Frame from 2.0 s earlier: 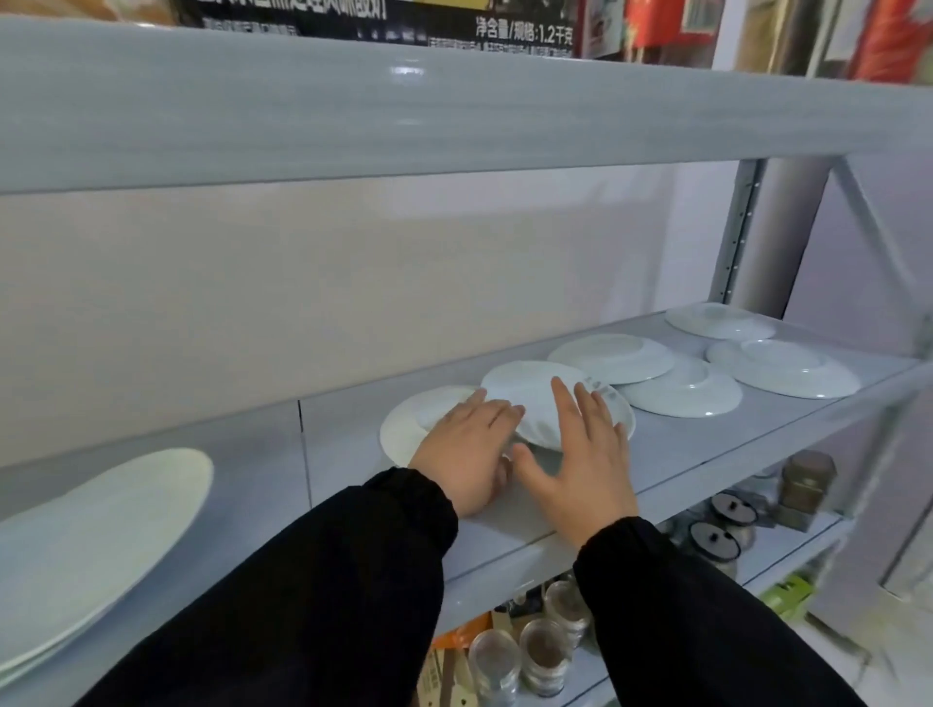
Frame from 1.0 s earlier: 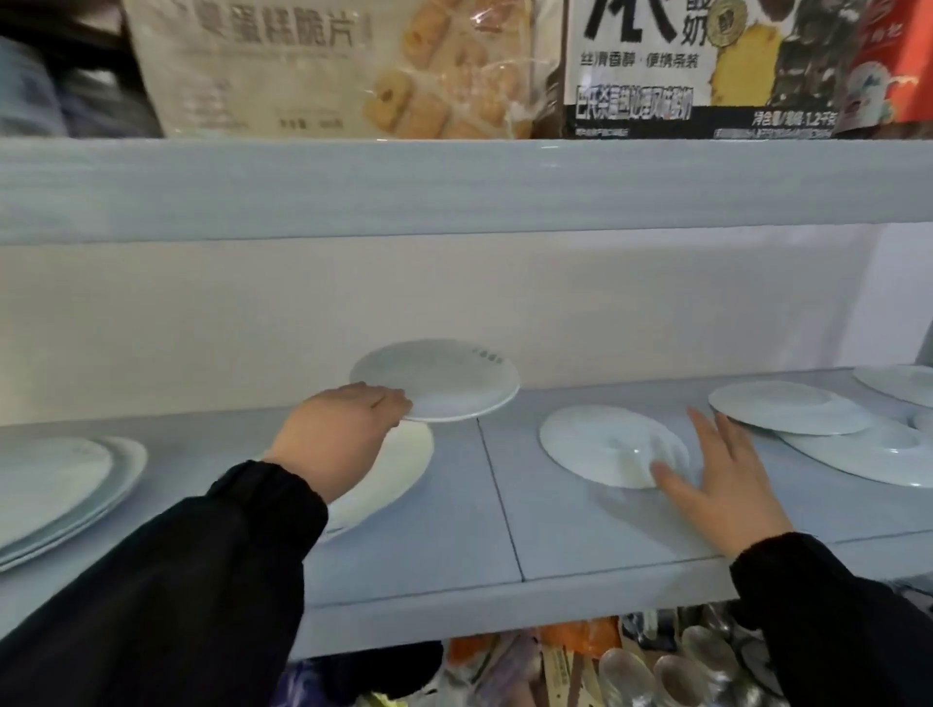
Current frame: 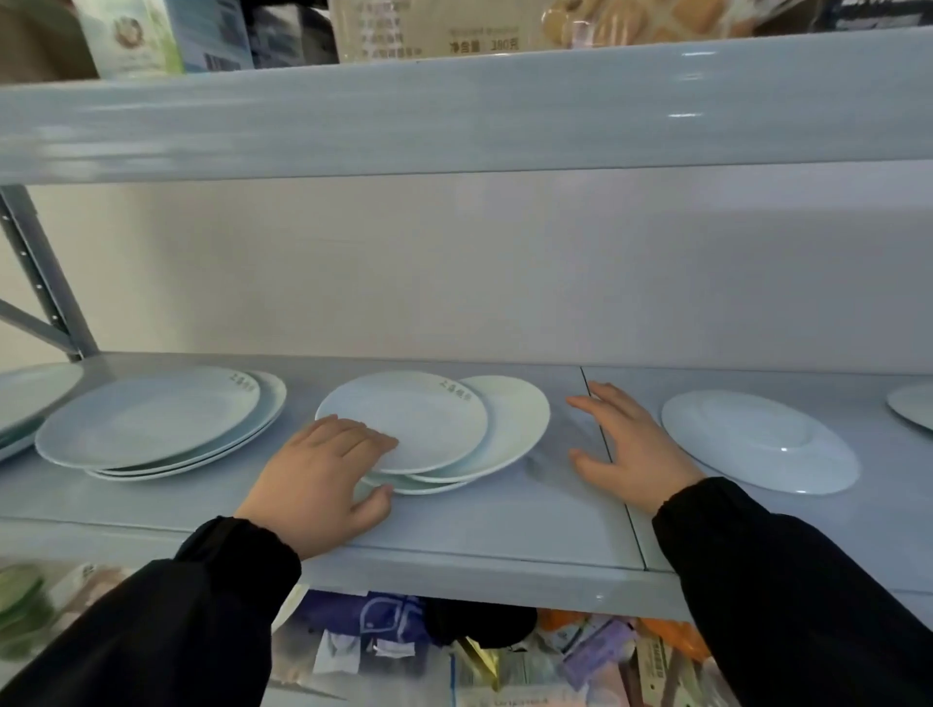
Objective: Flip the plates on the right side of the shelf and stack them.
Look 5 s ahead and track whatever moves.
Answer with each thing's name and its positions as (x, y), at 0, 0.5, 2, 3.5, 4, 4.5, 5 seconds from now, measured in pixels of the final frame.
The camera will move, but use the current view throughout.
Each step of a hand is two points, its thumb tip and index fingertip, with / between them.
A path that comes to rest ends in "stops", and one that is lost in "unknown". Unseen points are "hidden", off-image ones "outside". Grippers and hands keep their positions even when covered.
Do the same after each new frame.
white plate with lettering: (760, 440) (760, 440) (710, 548) (447, 410) (458, 401) stops
left hand: (378, 486)/(386, 450) (578, 498)/(592, 456) (603, 507)/(611, 479) (309, 469)/(323, 446) (435, 449)/(444, 432) (707, 477)/(699, 470) (786, 452)/(773, 451)
right hand: (570, 452)/(569, 397) (645, 449)/(646, 397) (710, 636)/(704, 551) (518, 394)/(491, 351) (629, 444)/(628, 395) (854, 517)/(844, 506) (879, 506)/(868, 508)

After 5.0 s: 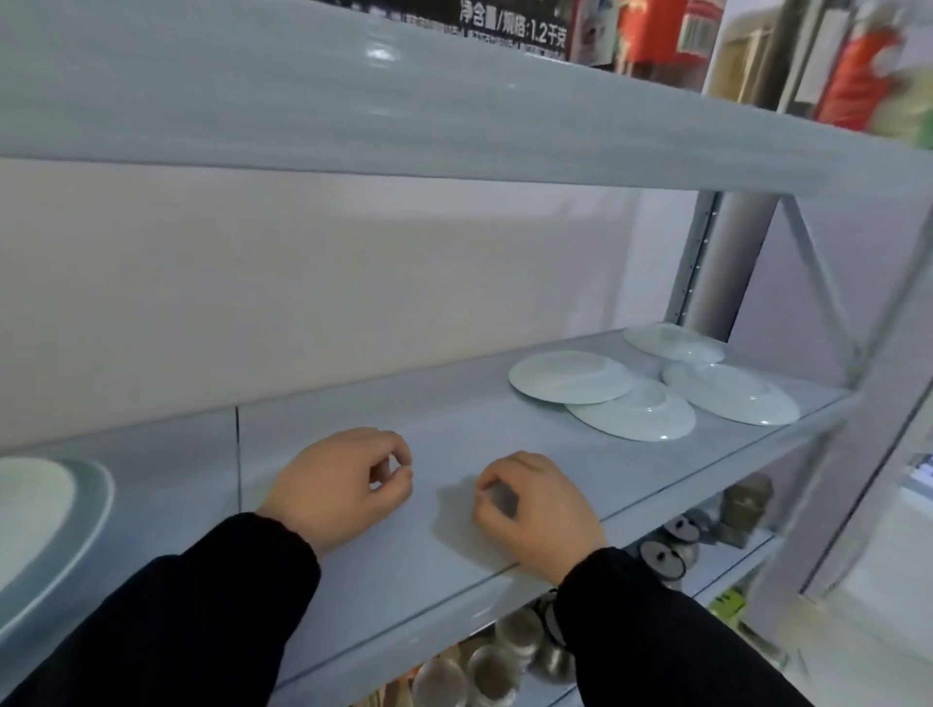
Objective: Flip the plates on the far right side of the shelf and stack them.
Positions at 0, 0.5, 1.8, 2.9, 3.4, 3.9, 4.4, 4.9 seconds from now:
white plate with lettering: (570, 376) (570, 376) (575, 377) (471, 366) (410, 434) (434, 443) stops
white plate: (639, 411) (639, 411) (639, 411) (639, 411) (639, 411) (639, 411) (626, 403) (593, 432)
left hand: (405, 472)/(403, 469) (406, 486)/(404, 489) (570, 401)/(559, 384) (445, 395)/(454, 378) (383, 457)/(340, 432) (397, 443)/(374, 398) (333, 454)/(334, 426) (343, 458)/(347, 429)
right hand: (482, 495)/(482, 495) (484, 499)/(477, 496) (651, 430)/(636, 391) (666, 431)/(652, 375) (582, 444)/(559, 383) (566, 440)/(548, 389) (583, 424)/(604, 390) (566, 471)/(577, 432)

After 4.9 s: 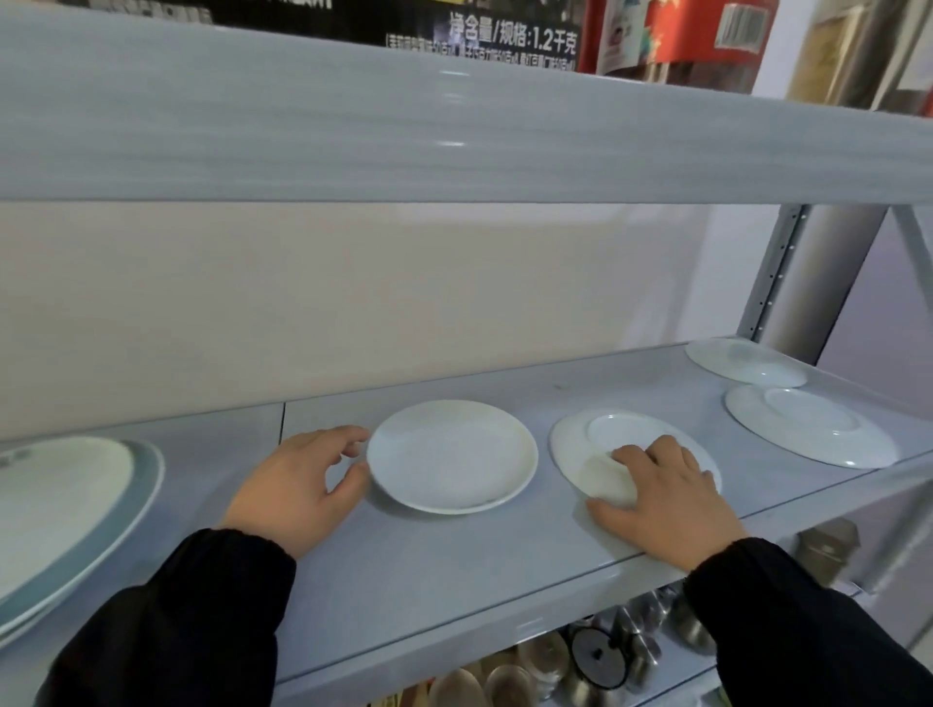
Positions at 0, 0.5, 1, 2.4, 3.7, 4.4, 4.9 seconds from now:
white plate: (630, 456) (604, 503) (602, 506) (485, 427) (524, 419) stops
white plate with lettering: (811, 424) (811, 424) (811, 424) (811, 424) (811, 424) (788, 427) (715, 481)
left hand: (362, 462)/(370, 434) (364, 470)/(374, 438) (362, 466)/(370, 435) (359, 460)/(362, 427) (714, 424)/(705, 387) (871, 493)/(847, 419) (778, 535)/(769, 468)
right hand: (593, 498)/(612, 455) (592, 572)/(603, 506) (618, 591)/(603, 503) (539, 426)/(562, 378) (800, 439)/(807, 374) (922, 452)/(921, 381) (828, 456)/(807, 381)

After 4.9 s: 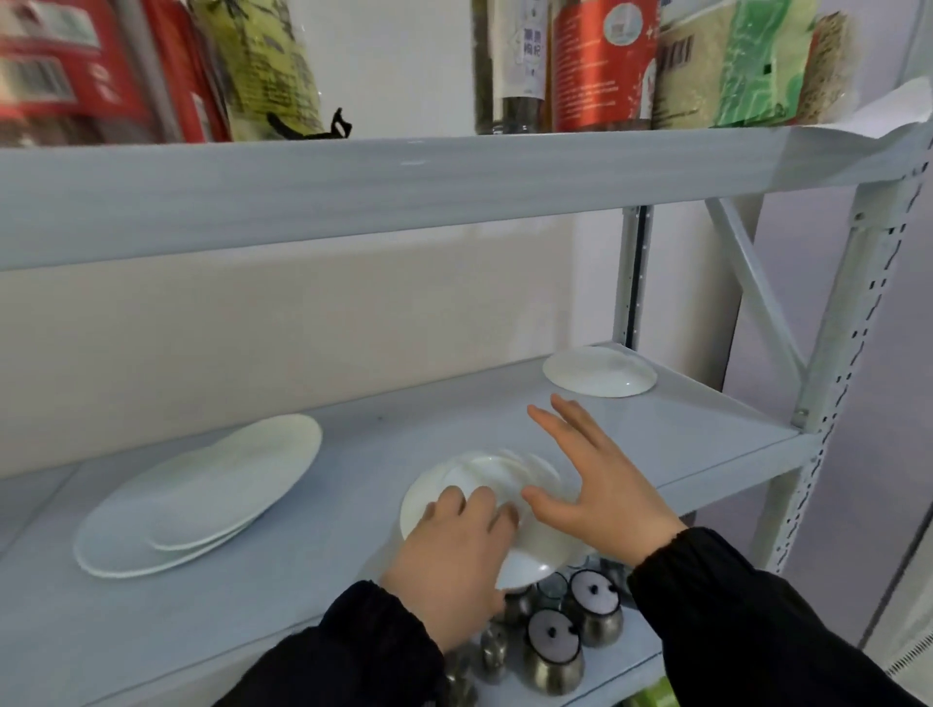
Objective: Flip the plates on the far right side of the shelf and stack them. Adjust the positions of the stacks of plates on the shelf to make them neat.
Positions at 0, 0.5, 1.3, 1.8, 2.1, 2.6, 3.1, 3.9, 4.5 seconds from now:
white plate with lettering: (490, 513) (381, 443) (150, 488) (166, 492) (155, 491) stops
white plate with lettering: (599, 370) (599, 370) (599, 370) (599, 370) (599, 370) (599, 370) (599, 370) (471, 483) (500, 478)
left hand: (502, 577)/(509, 500) (306, 447)/(330, 426) (50, 509)/(69, 487) (76, 510)/(52, 471) (86, 505)/(82, 451) (363, 491)/(368, 438) (441, 464)/(445, 424) (428, 458)/(427, 424) (437, 500)/(445, 459)
right hand: (525, 489)/(529, 404) (414, 461)/(421, 357) (230, 541)/(240, 454) (239, 543)/(246, 459) (271, 528)/(275, 451) (471, 453)/(475, 399) (589, 410)/(598, 370) (483, 531)/(484, 484) (516, 546)/(527, 478)

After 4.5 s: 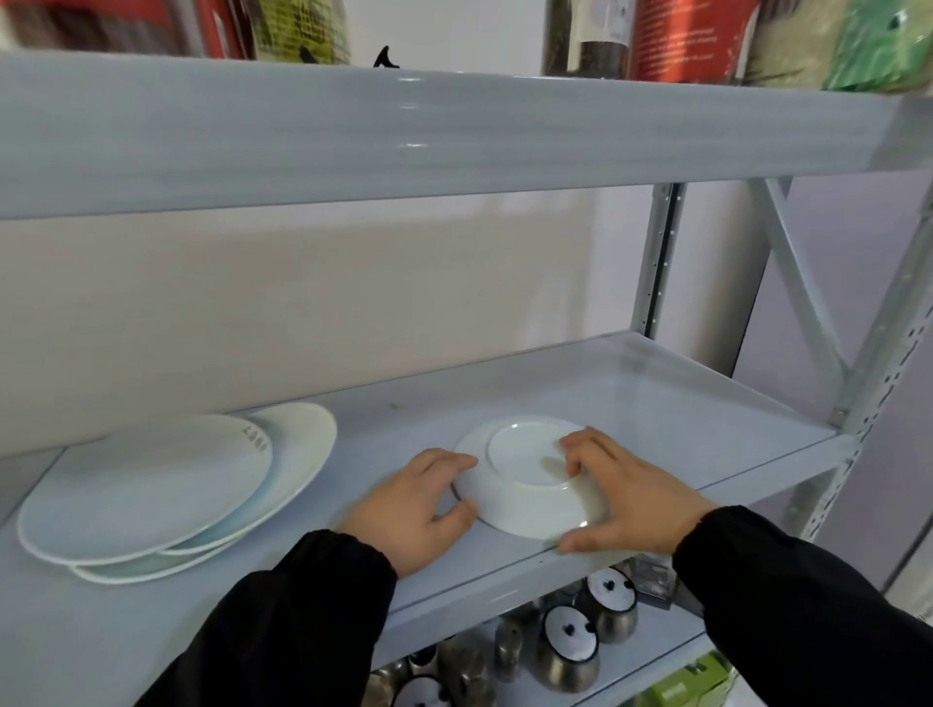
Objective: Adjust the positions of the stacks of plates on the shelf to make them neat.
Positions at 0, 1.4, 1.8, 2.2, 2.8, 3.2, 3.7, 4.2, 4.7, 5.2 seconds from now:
white plate with lettering: (531, 475) (528, 482) (525, 480) (521, 479) (482, 456) (488, 376) (311, 402) (231, 446) (236, 462) (186, 476)
left hand: (474, 502)/(475, 455) (522, 550)/(491, 444) (521, 546)/(476, 429) (501, 485)/(457, 410) (427, 428)/(423, 410) (226, 434)/(222, 363) outside outside outside outside
right hand: (558, 553)/(567, 478) (569, 521)/(550, 435) (542, 482)/(560, 417) (553, 421)/(553, 401) (542, 503)/(505, 434) (534, 390)/(528, 371) (360, 413)/(351, 388) (291, 424)/(280, 397) (306, 441)/(300, 390) (218, 456)/(265, 383)

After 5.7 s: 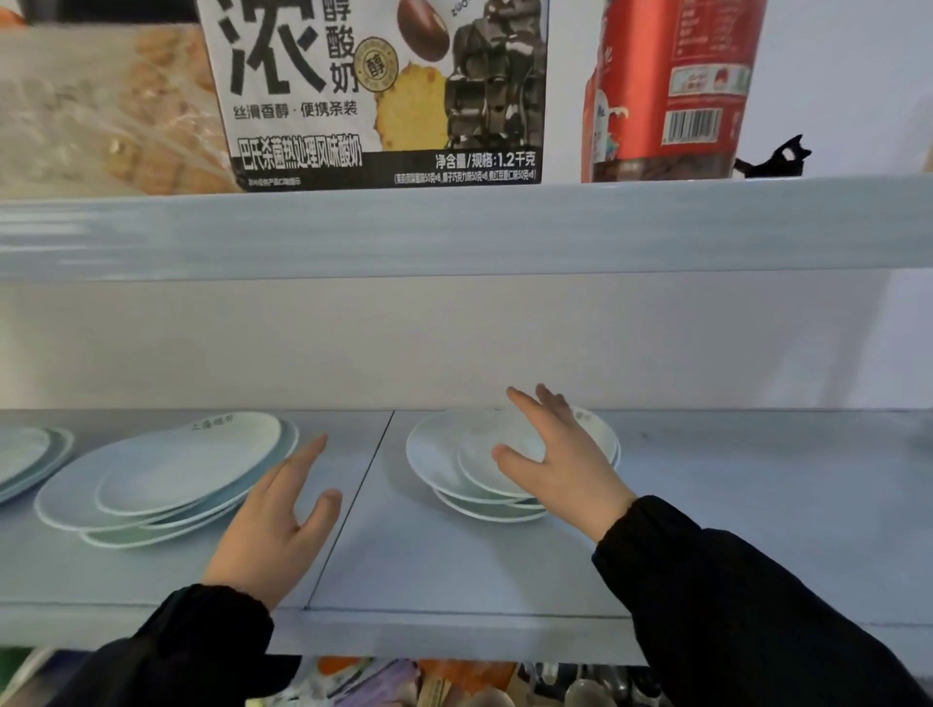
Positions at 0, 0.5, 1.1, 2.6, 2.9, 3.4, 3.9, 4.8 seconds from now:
white plate with lettering: (76, 493) (76, 493) (76, 493) (150, 523) (156, 530) (152, 544) (148, 552) (176, 545)
white plate with lettering: (189, 462) (189, 462) (189, 462) (180, 488) (189, 493) (190, 504) (186, 510) (197, 506)
pair of stacked white plates: (182, 525) (182, 525) (182, 525) (164, 547) (171, 555) (169, 569) (163, 576) (174, 572)
left hand: (337, 489)/(323, 432) (154, 474)/(161, 413) (32, 462)/(55, 437) (92, 517)/(123, 488) (75, 555)/(127, 482) (86, 553)/(140, 472) (98, 559)/(142, 476) (84, 563)/(142, 473)
right hand: (496, 445)/(508, 384) (319, 474)/(333, 403) (223, 453)/(273, 414) (229, 477)/(261, 470) (233, 477)/(266, 474) (211, 547)/(244, 491) (209, 579)/(229, 483) (188, 576)/(250, 474)

